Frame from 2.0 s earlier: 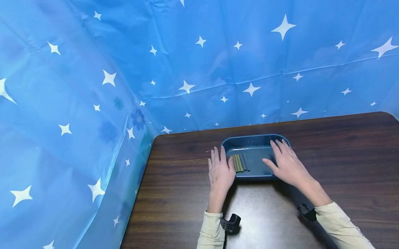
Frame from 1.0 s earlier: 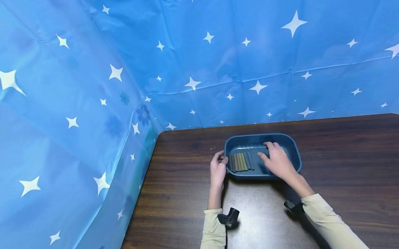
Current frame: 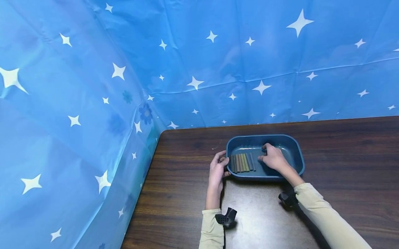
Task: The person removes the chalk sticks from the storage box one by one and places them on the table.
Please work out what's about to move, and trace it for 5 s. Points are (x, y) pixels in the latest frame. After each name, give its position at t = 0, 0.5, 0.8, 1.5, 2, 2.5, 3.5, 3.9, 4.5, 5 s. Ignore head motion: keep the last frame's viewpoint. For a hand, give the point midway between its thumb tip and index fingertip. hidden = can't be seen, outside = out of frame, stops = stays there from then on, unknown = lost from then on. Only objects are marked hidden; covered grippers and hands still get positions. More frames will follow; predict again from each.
blue chalk stick: (253, 162) (253, 162) (253, 162) (251, 162) (250, 162) (258, 159) (280, 150) (290, 148) (302, 150) (309, 153)
right hand: (252, 150) (246, 153) (244, 154) (239, 155) (239, 155) (248, 150) (269, 142) (280, 139) (291, 140) (298, 145)

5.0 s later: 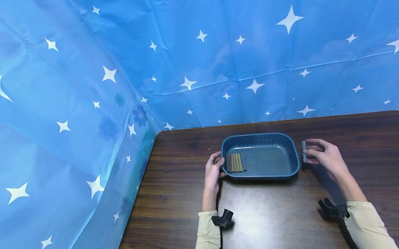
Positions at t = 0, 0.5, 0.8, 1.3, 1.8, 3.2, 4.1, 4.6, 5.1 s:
blue chalk stick: (304, 151) (310, 157) (313, 161) (315, 161) (316, 162) hidden (314, 162) stops
right hand: (293, 143) (298, 149) (301, 153) (303, 154) (303, 154) (277, 140) (252, 149) (237, 153) (232, 154)

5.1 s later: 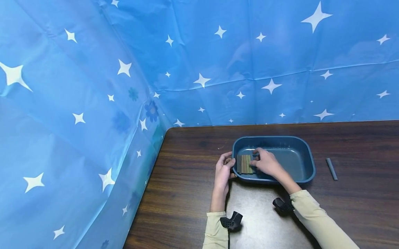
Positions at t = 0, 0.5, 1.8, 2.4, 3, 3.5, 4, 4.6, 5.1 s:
gray-blue chalk stick: (252, 164) (251, 163) (271, 153) (294, 149) (313, 150) (325, 154) (337, 162) (335, 168) (335, 168)
right hand: (243, 156) (238, 157) (259, 145) (281, 140) (299, 141) (310, 146) (322, 153) (323, 159) (322, 153)

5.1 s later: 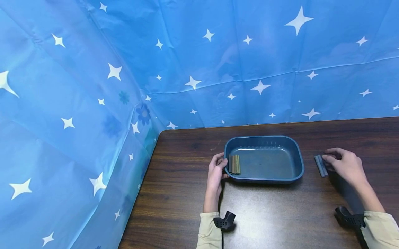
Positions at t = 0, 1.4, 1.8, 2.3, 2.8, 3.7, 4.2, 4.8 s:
right hand: (311, 151) (270, 146) (259, 149) (246, 157) (239, 160) (229, 156) stops

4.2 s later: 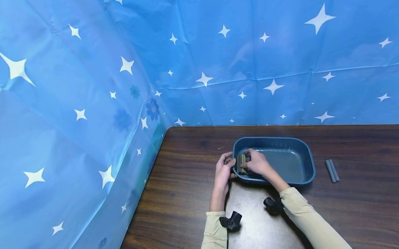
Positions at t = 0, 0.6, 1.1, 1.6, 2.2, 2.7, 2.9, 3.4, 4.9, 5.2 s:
yellow-green chalk stick: (244, 164) (244, 163) (248, 163) (251, 161) (265, 155) (287, 157) (295, 155) (311, 155) (351, 171) (347, 173)
right hand: (235, 157) (237, 155) (238, 156) (240, 154) (254, 147) (274, 147) (282, 146) (298, 145) (338, 161) (334, 162)

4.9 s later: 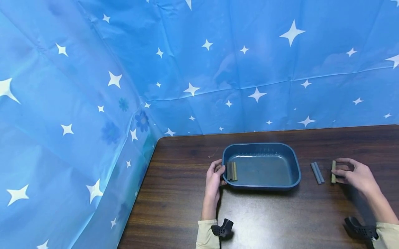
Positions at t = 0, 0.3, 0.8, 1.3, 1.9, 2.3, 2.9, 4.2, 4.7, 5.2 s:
yellow-green chalk stick: (334, 172) (330, 173) (323, 172) stops
right hand: (322, 162) (318, 164) (312, 162) (311, 159) (293, 148) (274, 153) (249, 161) (230, 164) (225, 162) (226, 162)

